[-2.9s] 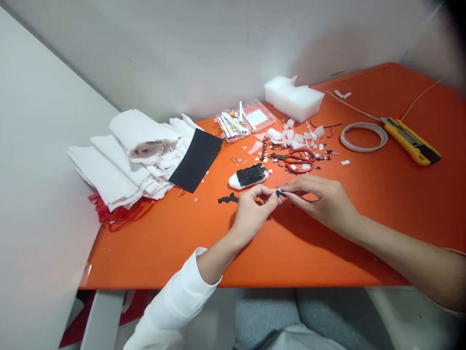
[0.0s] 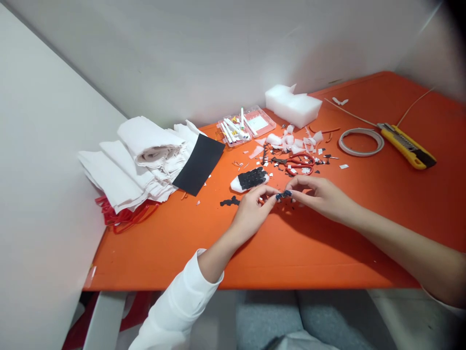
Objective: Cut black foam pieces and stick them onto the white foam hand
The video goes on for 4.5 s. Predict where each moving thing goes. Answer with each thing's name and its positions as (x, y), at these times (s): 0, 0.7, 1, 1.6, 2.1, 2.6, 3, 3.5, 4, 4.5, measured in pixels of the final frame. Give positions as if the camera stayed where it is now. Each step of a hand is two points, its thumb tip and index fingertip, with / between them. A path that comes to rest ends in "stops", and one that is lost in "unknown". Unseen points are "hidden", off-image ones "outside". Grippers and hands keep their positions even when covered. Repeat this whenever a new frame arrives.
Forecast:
white foam hand covered with black pieces: (249, 181) (249, 181) (249, 181) (249, 181) (249, 181) (249, 181) (249, 181) (249, 181) (250, 180) (259, 182)
left hand: (277, 196)/(281, 197) (280, 197)/(281, 199) (276, 194)/(280, 200) (279, 195)/(279, 202) (281, 199)/(280, 193) (280, 201)/(281, 200) (280, 195)/(278, 194) (280, 198)/(284, 194) (256, 187)/(249, 166) (262, 192)/(259, 169)

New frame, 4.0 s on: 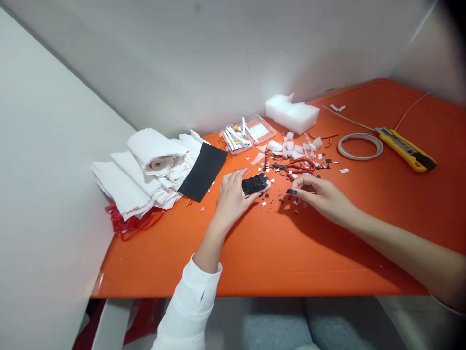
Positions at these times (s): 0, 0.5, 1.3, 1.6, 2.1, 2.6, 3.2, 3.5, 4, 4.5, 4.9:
white foam hand covered with black pieces: (253, 186) (261, 187) (271, 196) (271, 196) (273, 196) (273, 196) (273, 196) (269, 192) (247, 181) stops
left hand: (259, 193)/(252, 172) (265, 197)/(261, 174) (269, 205)/(275, 182) (269, 204)/(275, 182) (269, 206)/(275, 183) (274, 206)/(277, 183) (275, 207)/(276, 182) (272, 203)/(265, 173) (237, 184)/(231, 166) (238, 207)/(240, 207) (241, 210)/(243, 209)
right hand: (291, 191)/(293, 195) (291, 193)/(292, 196) (293, 195)/(294, 198) (294, 195)/(294, 198) (295, 196)/(295, 200) (293, 193)/(293, 198) (289, 191)/(293, 199) (293, 185)/(291, 196) (297, 180)/(289, 187) (298, 183)/(293, 193) (296, 186)/(290, 190)

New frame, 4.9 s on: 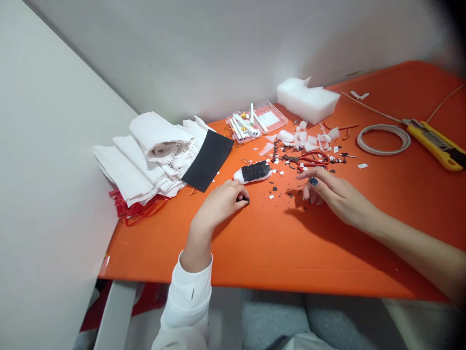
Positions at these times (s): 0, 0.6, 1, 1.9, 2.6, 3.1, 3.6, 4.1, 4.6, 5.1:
roll of white double-sided tape: (383, 139) (383, 139) (383, 139) (383, 139) (378, 135) (301, 183) (303, 179) (306, 184) (305, 187) (305, 190)
small black foam piece: (244, 199) (284, 197) (303, 181) hidden hidden hidden hidden hidden hidden hidden
left hand: (247, 202)/(249, 201) (281, 199)/(285, 198) (303, 181)/(296, 174) (272, 184)/(275, 182) (274, 187)/(278, 187) (285, 193)/(293, 174) (288, 197)/(303, 180) (291, 194)/(298, 187) (294, 196)/(299, 191) (294, 197)/(297, 187)
right hand: (309, 180)/(301, 184) (295, 203)/(288, 201) (309, 178)/(312, 180) (370, 128)/(368, 136) (363, 145)/(370, 147) (298, 194)/(302, 196) (302, 188)/(311, 197) (301, 190)/(305, 200) (302, 193)/(294, 199) (303, 196)/(299, 204)

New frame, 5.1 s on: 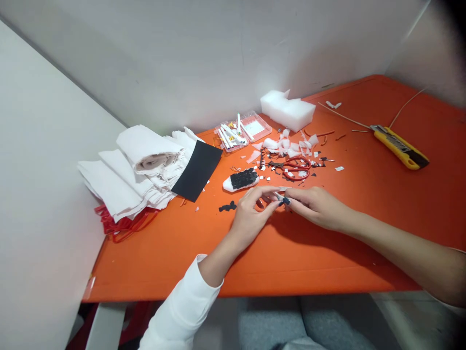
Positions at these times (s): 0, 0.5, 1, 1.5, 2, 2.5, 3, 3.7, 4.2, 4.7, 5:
roll of white double-sided tape: (288, 195) (288, 196) (287, 202) (292, 198) (290, 198) (287, 200) (288, 198) (288, 198) (288, 203) (290, 205) (289, 195)
left hand: (278, 202)/(281, 193) (280, 205)/(283, 204) (281, 211)/(278, 217) (277, 206)/(280, 190) (280, 207)/(282, 204) (276, 204)/(281, 204) (274, 201)/(277, 196) (278, 207)/(275, 211) (279, 209)/(272, 218) (278, 209)/(272, 213) (274, 204)/(278, 201)
right hand: (286, 201)/(284, 209) (288, 204)/(289, 212) (291, 209)/(300, 220) (296, 202)/(295, 214) (291, 207)/(287, 214) (290, 206)/(292, 216) (288, 201)/(286, 211) (287, 203)/(288, 215) (288, 209)/(289, 220) (285, 205)/(285, 220) (287, 207)/(278, 212)

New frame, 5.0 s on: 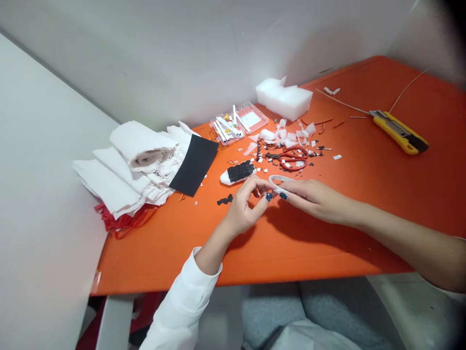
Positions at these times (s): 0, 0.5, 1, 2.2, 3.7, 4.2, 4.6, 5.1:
roll of white double-sided tape: (285, 185) (285, 185) (283, 185) (281, 186) (345, 131) stops
left hand: (270, 195)/(274, 192) (272, 195)/(274, 191) (275, 197)/(272, 196) (275, 197)/(277, 198) (263, 185)/(266, 178) (263, 196)/(275, 181) (269, 199)/(283, 185) (259, 192)/(266, 173)
right hand: (283, 197)/(274, 203) (286, 193)/(277, 201) (283, 194)/(279, 203) (283, 194)/(279, 203) (333, 133)/(330, 122) (282, 184)/(280, 185) (282, 184)/(286, 189) (297, 208)/(285, 199)

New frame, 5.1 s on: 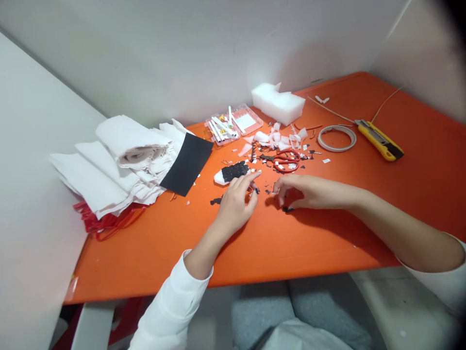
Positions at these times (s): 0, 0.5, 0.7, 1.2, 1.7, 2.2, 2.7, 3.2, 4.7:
small black foam piece: (286, 210) (286, 210) (286, 210) (276, 205) (274, 206) (268, 192) (268, 191) (267, 190) (271, 196)
left hand: (253, 192)/(261, 174) (254, 192)/(263, 177) (255, 194)/(264, 178) (273, 203)/(274, 204) (274, 204)/(274, 200) (265, 189)/(265, 191) (267, 189)/(267, 191) (265, 192)/(267, 189) (269, 198)/(272, 190)
right hand: (290, 208)/(278, 199) (289, 209)/(282, 207) (290, 204)/(281, 207) (278, 206)/(279, 189) (277, 202)/(281, 188) (271, 194)/(272, 198) (270, 194)/(271, 198) (278, 192)/(277, 196) (276, 196)/(275, 198)

